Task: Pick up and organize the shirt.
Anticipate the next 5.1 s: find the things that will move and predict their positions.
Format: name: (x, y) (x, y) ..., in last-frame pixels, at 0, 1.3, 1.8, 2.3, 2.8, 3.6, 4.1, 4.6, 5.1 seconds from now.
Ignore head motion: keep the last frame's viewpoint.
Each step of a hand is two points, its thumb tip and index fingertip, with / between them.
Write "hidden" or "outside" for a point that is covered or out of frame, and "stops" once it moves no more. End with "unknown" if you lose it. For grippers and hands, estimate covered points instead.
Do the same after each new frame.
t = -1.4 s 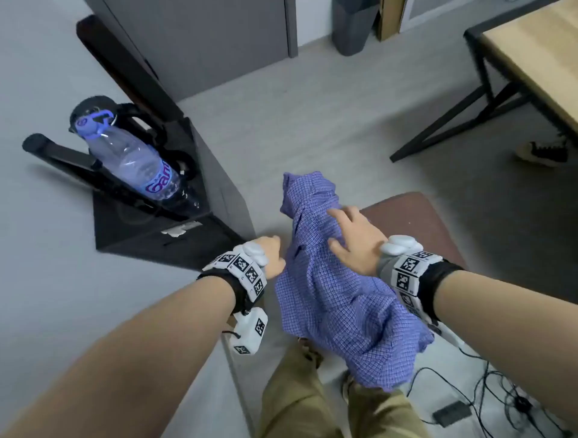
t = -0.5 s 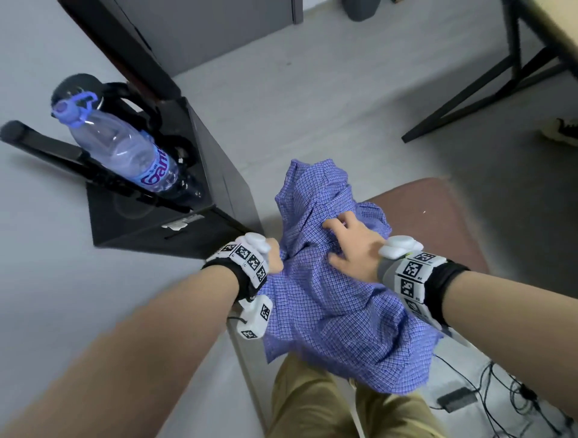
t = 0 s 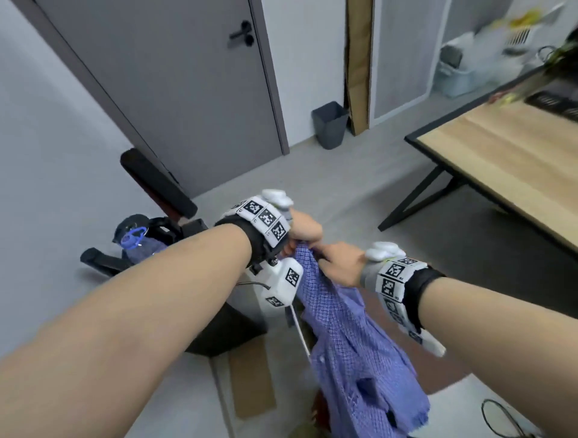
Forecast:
purple checked shirt: (357, 352) (496, 246) (498, 255) (533, 226) (520, 220) (488, 247) (526, 205) (553, 155) (577, 158)
left hand: (301, 252)/(298, 254) (577, 151)/(552, 147) outside outside outside (528, 236)/(525, 206) (535, 207)/(514, 166) outside/(562, 95) outside
right hand: (319, 261)/(316, 262) (537, 152)/(530, 133) outside (502, 248)/(511, 210) (478, 263)/(474, 247) (541, 199)/(523, 191) outside/(566, 123) (554, 191)/outside (568, 178)/outside

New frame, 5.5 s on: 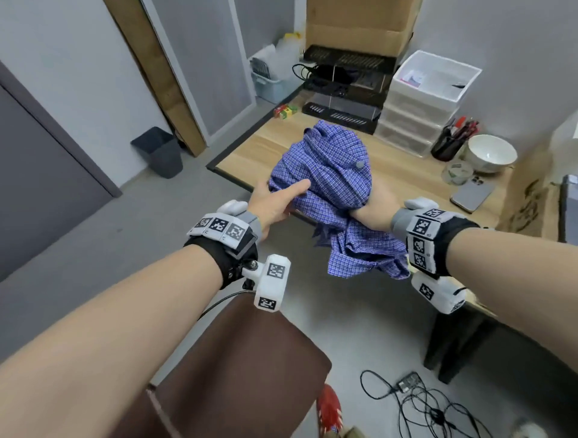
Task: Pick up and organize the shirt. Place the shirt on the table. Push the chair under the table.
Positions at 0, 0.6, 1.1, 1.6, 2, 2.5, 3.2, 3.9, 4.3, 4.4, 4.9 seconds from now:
purple checked shirt: (336, 191) (361, 177) (367, 186) stops
brown chair with chrome frame: (239, 375) (239, 375) (239, 375) (239, 375) (239, 375) (239, 375) (256, 358) (270, 344) (293, 334) stops
left hand: (311, 179)/(286, 178) (342, 173)/(329, 170) (356, 203)/(349, 186) (342, 211)/(333, 196) (280, 223)/(274, 206) (123, 331)/(125, 306) outside outside (136, 422)/(129, 429) (149, 413)/(141, 421) (178, 385)/(167, 408)
right hand: (345, 207)/(343, 192) (382, 187)/(373, 152) (379, 221)/(366, 199) (372, 219)/(370, 198) (322, 223)/(325, 207) (188, 316)/(204, 309) outside outside outside outside outside

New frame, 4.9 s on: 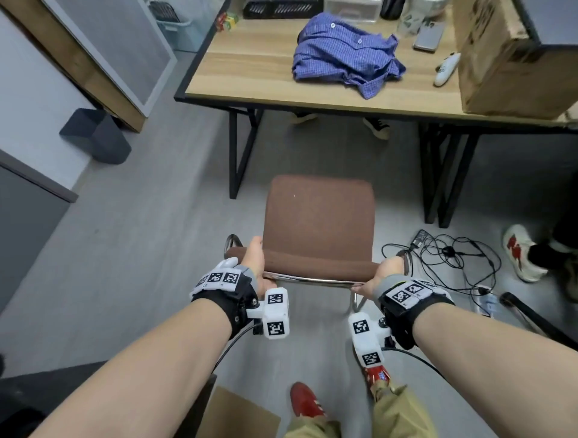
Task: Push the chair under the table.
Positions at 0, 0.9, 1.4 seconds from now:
brown chair with chrome frame: (320, 233) (323, 188) (322, 179)
left hand: (271, 240)/(272, 256) (289, 133)/(282, 154) (298, 100)/(292, 113)
right hand: (380, 257)/(371, 262) (374, 158)/(364, 164) (378, 117)/(370, 132)

